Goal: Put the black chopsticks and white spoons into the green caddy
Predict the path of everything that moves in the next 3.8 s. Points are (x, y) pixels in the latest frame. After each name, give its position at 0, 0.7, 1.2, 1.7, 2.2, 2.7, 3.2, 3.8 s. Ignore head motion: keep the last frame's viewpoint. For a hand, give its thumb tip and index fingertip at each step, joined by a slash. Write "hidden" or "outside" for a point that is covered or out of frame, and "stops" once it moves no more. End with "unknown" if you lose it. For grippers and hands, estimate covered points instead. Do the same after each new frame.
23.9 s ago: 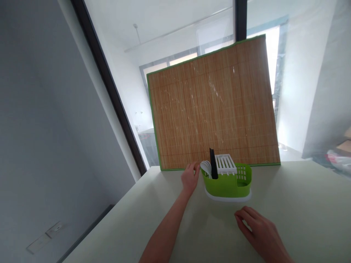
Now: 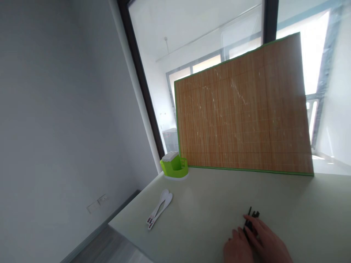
bunch of black chopsticks: (252, 230) (262, 238) (262, 234) (262, 235) (272, 240) (272, 240) (273, 237) hidden
bunch of white spoons: (160, 208) (160, 208) (163, 204) (218, 222) (255, 239) (256, 239) (258, 240) (258, 234)
left hand: (240, 242)/(240, 229) (206, 218)/(201, 202) (158, 210)/(160, 207) (209, 231)/(214, 220) (247, 247)/(248, 243) unknown
right hand: (249, 229)/(245, 218) (254, 231)/(255, 234) (254, 232)/(256, 234) (254, 232)/(257, 236) (267, 232)/(260, 218) (267, 231)/(260, 220) (270, 228)/(266, 218) unknown

